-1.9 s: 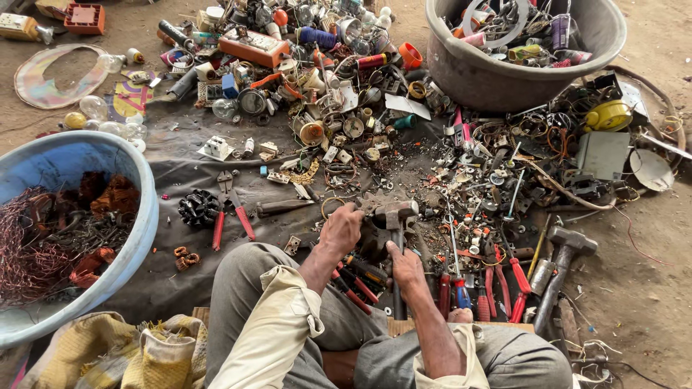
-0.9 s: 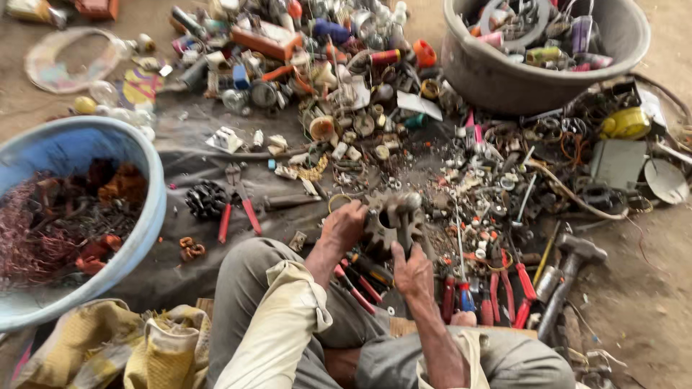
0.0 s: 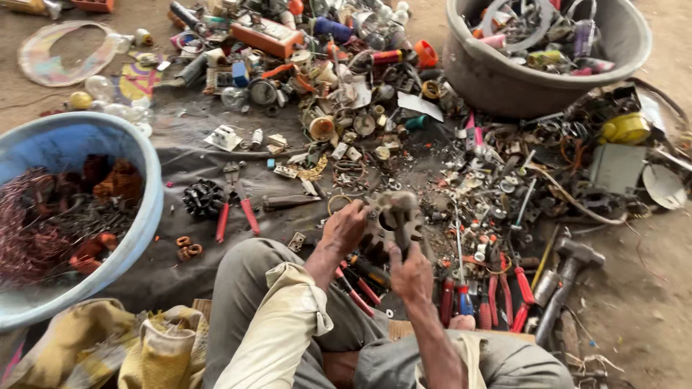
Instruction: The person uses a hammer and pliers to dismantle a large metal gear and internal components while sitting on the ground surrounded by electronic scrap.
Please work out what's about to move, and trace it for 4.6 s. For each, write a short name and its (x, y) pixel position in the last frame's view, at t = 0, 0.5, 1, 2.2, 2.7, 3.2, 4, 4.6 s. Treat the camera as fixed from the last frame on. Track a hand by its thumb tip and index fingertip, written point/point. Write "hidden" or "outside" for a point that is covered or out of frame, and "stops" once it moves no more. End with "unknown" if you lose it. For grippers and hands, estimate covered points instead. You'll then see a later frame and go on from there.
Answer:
small dark metal component: (369, 209) (372, 210) (349, 192) (340, 193) (340, 194) (351, 200) (366, 207) (374, 217)
left hand: (364, 215)/(367, 213) (359, 219)/(367, 210) (350, 192)/(352, 192) (340, 188)/(343, 197) (352, 206)/(350, 195) (375, 224)/(374, 199) (372, 208)/(371, 205) (370, 222)/(371, 222)
right hand: (395, 245)/(405, 252) (402, 242)/(408, 249) (402, 237)/(407, 244) (396, 249)/(404, 264) stops

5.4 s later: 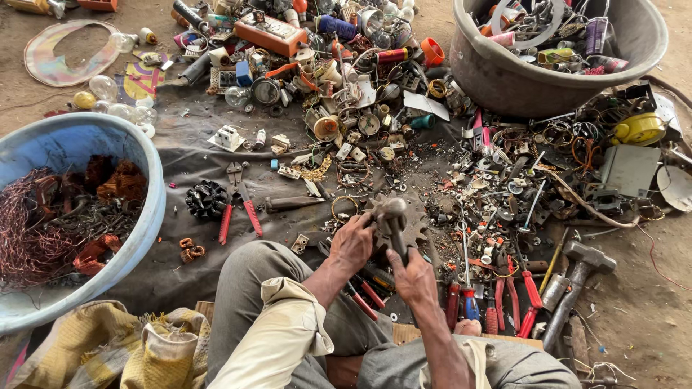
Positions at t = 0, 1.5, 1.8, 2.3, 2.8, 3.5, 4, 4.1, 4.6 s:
small hammer with dark handle: (398, 238) (399, 256) (390, 254) (380, 240) (380, 240) (392, 243) (414, 232) (413, 229) (402, 227)
small dark metal component: (370, 219) (367, 210) (362, 219) (366, 205) (371, 189) (374, 208) (376, 207) (374, 204) (343, 181)
left hand: (368, 232)/(372, 226) (364, 212)/(365, 208) (358, 223)/(355, 221) (354, 223)/(351, 224) (380, 193)/(377, 181) (370, 214)/(374, 205) (379, 220)/(377, 202) (379, 209)/(372, 192) (353, 176)/(349, 179)
right hand: (394, 249)/(401, 258) (382, 262)/(387, 276) (381, 256)/(403, 270) (442, 167)/(452, 164) (428, 178)/(418, 180) (380, 257)/(386, 256) (398, 244)/(402, 249) (403, 242)/(403, 248) (396, 239)/(397, 257)

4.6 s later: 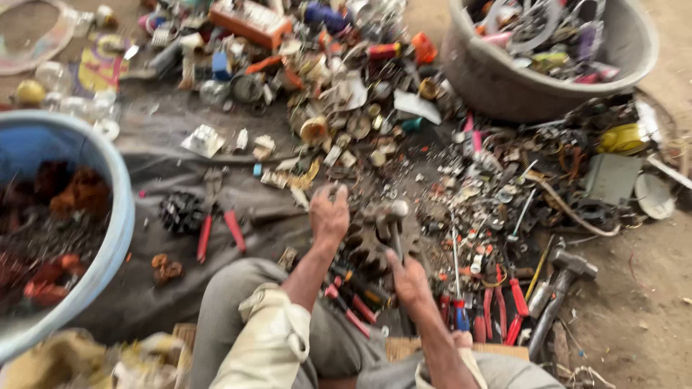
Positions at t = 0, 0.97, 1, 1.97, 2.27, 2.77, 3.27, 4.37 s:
small hammer with dark handle: (397, 244) (408, 257) (407, 260) (402, 273) (398, 271) (405, 267) stops
small dark metal component: (333, 192) (369, 219) (370, 219) (173, 213) (30, 230) hidden hidden hidden
left hand: (345, 187)/(339, 189) (361, 215)/(367, 215) (361, 215)/(366, 214) (201, 221)/(199, 218) (88, 228)/(49, 227) (141, 237)/(115, 245) (148, 233)/(122, 243) (347, 164)/(347, 164)
right hand: (389, 254)/(389, 271) (406, 258)/(397, 274) (405, 262)/(394, 278) (390, 268)/(385, 284) (387, 270)/(386, 284) (387, 284)/(406, 279) (398, 285)/(407, 282) (390, 286)/(410, 289)

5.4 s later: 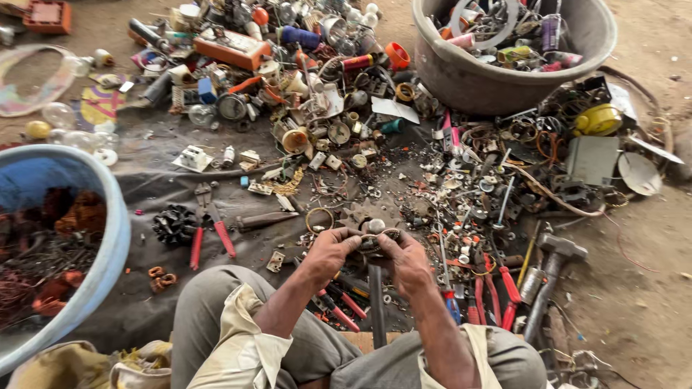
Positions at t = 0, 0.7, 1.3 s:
dark motor part with wire windings: (369, 241) (360, 239) (347, 215)
left hand: (359, 235)/(366, 236) (357, 226)/(360, 217) (356, 220)/(362, 215)
right hand: (384, 235)/(382, 229) (362, 256)/(369, 232) (414, 218)/(409, 220)

